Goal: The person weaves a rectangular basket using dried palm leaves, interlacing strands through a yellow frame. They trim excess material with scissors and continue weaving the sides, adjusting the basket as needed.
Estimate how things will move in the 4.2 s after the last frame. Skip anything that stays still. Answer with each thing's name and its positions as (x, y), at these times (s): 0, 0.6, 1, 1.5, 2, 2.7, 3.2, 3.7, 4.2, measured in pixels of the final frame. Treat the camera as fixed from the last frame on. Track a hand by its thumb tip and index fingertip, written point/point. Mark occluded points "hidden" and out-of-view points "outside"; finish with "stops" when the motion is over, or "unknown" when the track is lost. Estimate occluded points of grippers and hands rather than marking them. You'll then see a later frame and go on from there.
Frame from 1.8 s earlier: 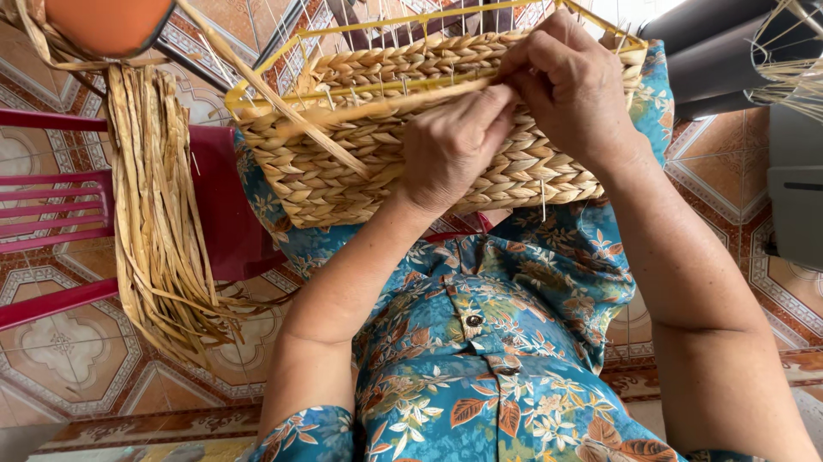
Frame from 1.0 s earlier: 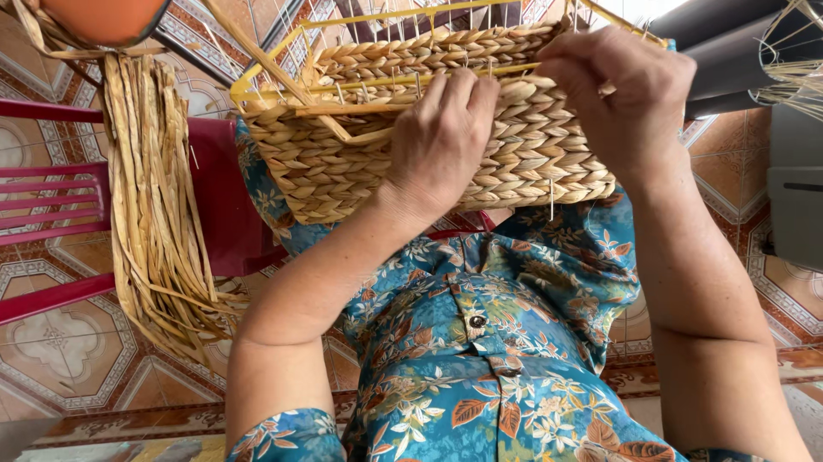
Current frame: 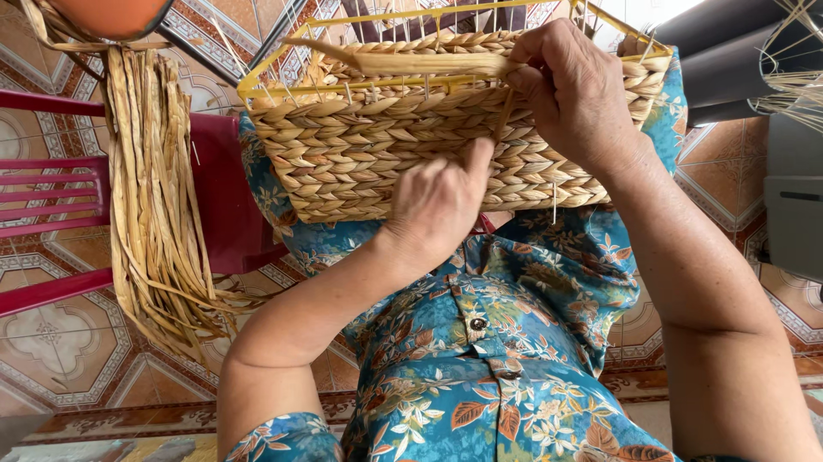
long pale dried leaf strand: (411, 63) (410, 84) (323, 73) (312, 62) (309, 54) (343, 108) (313, 61) (441, 133) (387, 181)
short orange-brown dried leaf strand: (503, 115) (482, 130) (468, 140) (444, 163) (426, 133) (399, 91) (446, 130) (440, 112) (420, 124)
left hand: (478, 153)/(471, 145) (499, 100)/(501, 92) (455, 105)/(431, 100) (434, 125)/(412, 92) (441, 91)/(432, 75) (479, 90)/(473, 87) (419, 93)/(408, 91) (411, 134)/(392, 135) (253, 231)/(255, 225)
right hand: (519, 65)/(528, 63) (522, 64)/(524, 65) (501, 74)/(516, 73) (497, 64)/(511, 65) (469, 85)/(474, 77) (486, 65)/(490, 62) (482, 66)/(489, 69) (488, 60)/(498, 70) (513, 64)/(513, 61)

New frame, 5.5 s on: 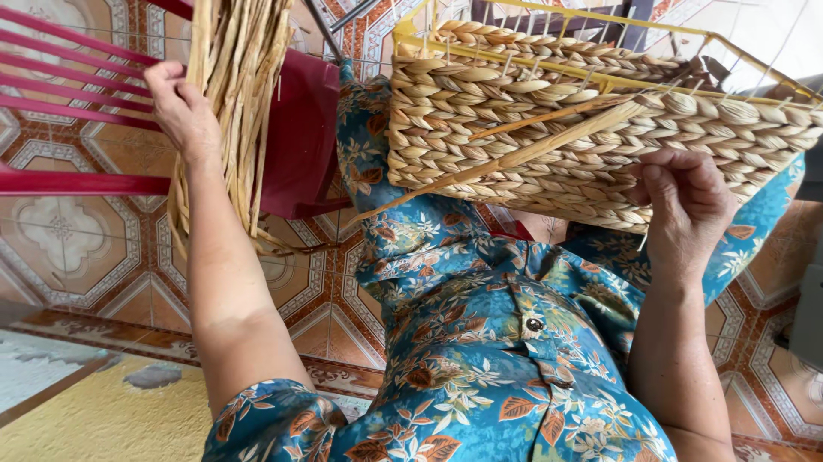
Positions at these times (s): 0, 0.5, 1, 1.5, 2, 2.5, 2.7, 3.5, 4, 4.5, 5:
long pale dried leaf strand: (502, 162) (502, 162) (502, 162) (400, 196) hidden hidden hidden hidden (409, 119) (478, 72) (419, 24)
long golden dried leaf strand: (199, 58) (223, 18) (385, 104) (422, 139) (428, 139) (402, 97) (409, 82) (384, 99) (376, 91) (610, 122) (543, 156)
left hand: (182, 78)/(181, 69) (213, 42)/(221, 40) (524, 179)/(548, 134) (593, 131)/(602, 119) (610, 116)/(620, 92) (622, 103)/(614, 91) (625, 98)/(620, 89) (583, 100)/(585, 86) (585, 116)/(575, 89) (583, 139)/(574, 122) (622, 79)/(623, 65)
right hand: (654, 164)/(653, 167) (655, 162)/(658, 156) (602, 183)/(623, 179) (649, 107)/(664, 90) (634, 118)/(646, 123) (629, 122)/(641, 126) (628, 118)/(640, 119) (649, 84)/(658, 77) (623, 84)/(630, 78) (622, 89)/(626, 77) (629, 107)/(621, 93)

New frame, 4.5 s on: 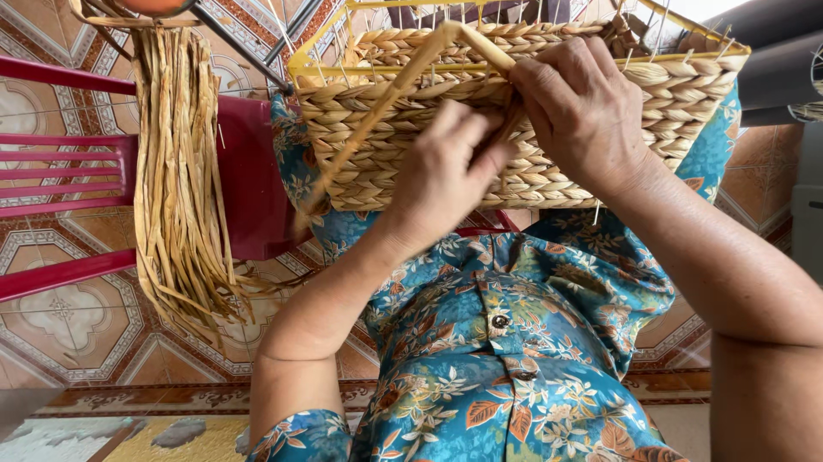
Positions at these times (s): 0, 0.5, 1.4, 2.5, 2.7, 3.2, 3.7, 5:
long pale dried leaf strand: (392, 92) (323, 62) (402, 207) (433, 172) (465, 116) (521, 59) (512, 50) (488, 84)
long golden dried leaf strand: (504, 128) (457, 171) (500, 122) stops
left hand: (501, 138)/(489, 123) (517, 76)/(513, 63) (511, 92)/(502, 70) (524, 89)/(518, 64) (519, 87)/(513, 65) (510, 87)/(505, 74) (470, 101)/(492, 72) (490, 89)/(476, 90)
right hand: (521, 85)/(520, 73) (537, 97)/(526, 85) (513, 68)/(492, 72) (536, 62)/(500, 59) (545, 47)/(510, 48) (536, 52)/(509, 49) (528, 30)/(509, 29) (503, 69)/(486, 62)

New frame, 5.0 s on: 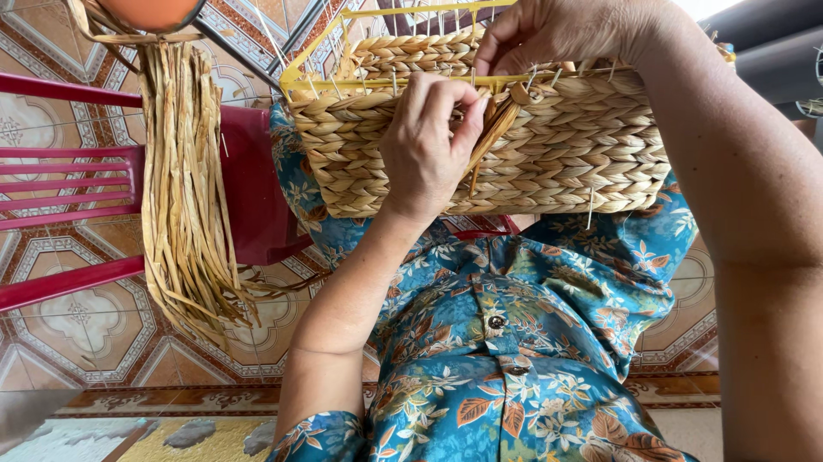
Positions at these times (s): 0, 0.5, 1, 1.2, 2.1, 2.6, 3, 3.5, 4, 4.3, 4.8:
woven rectangular basket with yellow frame: (494, 113) (494, 111) (495, 110) (501, 112) (502, 118) (527, 127) (525, 129) (519, 130) (513, 123) (521, 118) (521, 120)
long pale dried leaf strand: (482, 92) (323, 246) (364, 46) (334, 57) (343, 100) (343, 100) (349, 124) (335, 127) (319, 130) (337, 223) (351, 235)
long golden dried leaf strand: (486, 141) (486, 141) (486, 141) (486, 141) (486, 141) (486, 141) (525, 133) (281, 149) (364, 26) (362, 52) (380, 195)
short orange-brown dried leaf strand: (476, 176) (476, 176) hidden hidden hidden hidden hidden hidden (469, 36) (471, 37) (457, 100)
left hand: (482, 99)/(468, 101) (179, 265)/(188, 290) (469, 132)/(446, 81) (445, 99)/(455, 95) (333, 143)/(296, 114) (376, 197)/(346, 172) (527, 156)/(501, 116) (453, 115)/(461, 105) (471, 121)/(466, 105) (483, 111)/(482, 101) (493, 145)/(500, 124)

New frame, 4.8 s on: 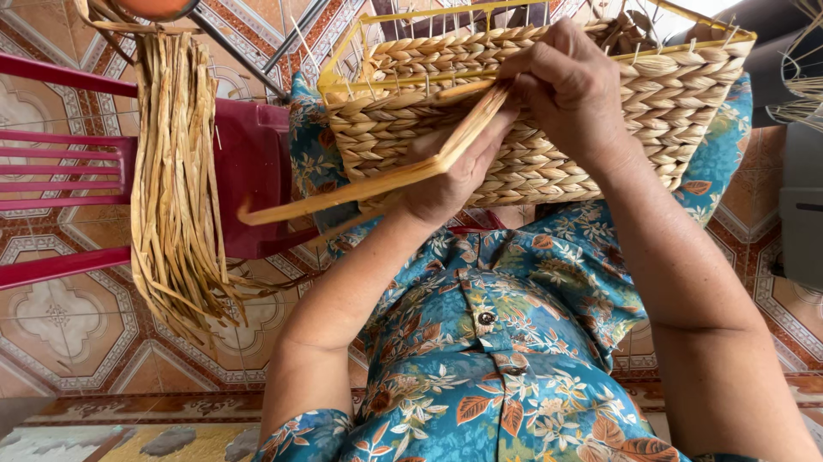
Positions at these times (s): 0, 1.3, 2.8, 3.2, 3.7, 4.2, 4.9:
long pale dried leaf strand: (354, 222) (258, 177) (317, 105) (260, 188) (286, 121) (354, 153) (436, 191)
long golden dried leaf strand: (386, 181) (241, 144) (427, 160) (258, 166) (298, 73) (303, 125) (276, 149)
left hand: (500, 133)/(508, 111) (449, 106)/(435, 105) (442, 133)/(408, 101) (437, 103)/(435, 94) (448, 116)/(429, 97) (463, 102)/(456, 85) (410, 119)/(399, 109)
right hand: (510, 80)/(507, 73) (483, 102)/(487, 85) (490, 79)/(504, 77) (474, 111)/(470, 85) (472, 85)/(476, 77) (480, 79)/(479, 75) (462, 84)/(478, 87)

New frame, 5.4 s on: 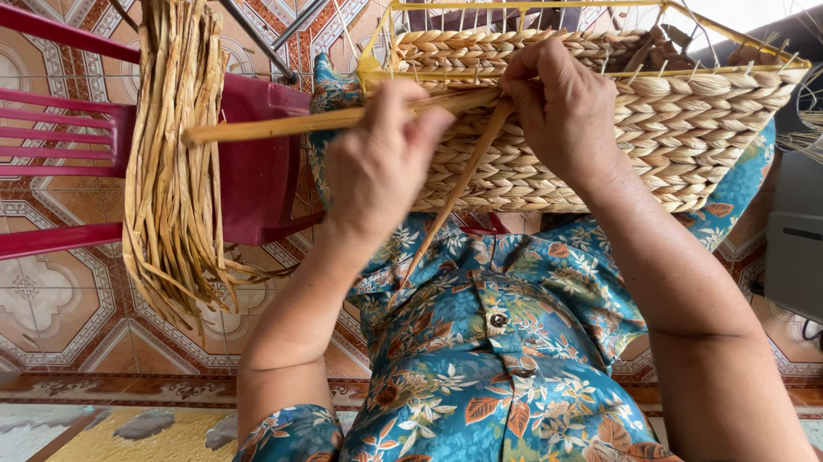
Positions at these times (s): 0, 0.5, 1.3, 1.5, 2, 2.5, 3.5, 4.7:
long pale dried leaf strand: (460, 186) (266, 150) (439, 31) (320, 99) (308, 93) (246, 76) (263, 55) (388, 138)
long golden dried leaf strand: (321, 121) (260, 136) (304, 147) (304, 187) (299, 171) (243, 132) (304, 80) (242, 137)
left hand: (438, 111)/(418, 96) (444, 106)/(442, 86) (475, 90)/(475, 82) (447, 104)/(440, 89) (447, 121)/(442, 88) (402, 94)/(399, 77) (434, 74)/(432, 66) (390, 113)/(372, 87)
right hand: (509, 75)/(523, 79) (479, 104)/(483, 86) (493, 69)/(500, 67) (480, 78)/(481, 82) (485, 63)/(488, 54) (449, 87)/(454, 73) (467, 75)/(478, 67) (447, 68)/(463, 64)

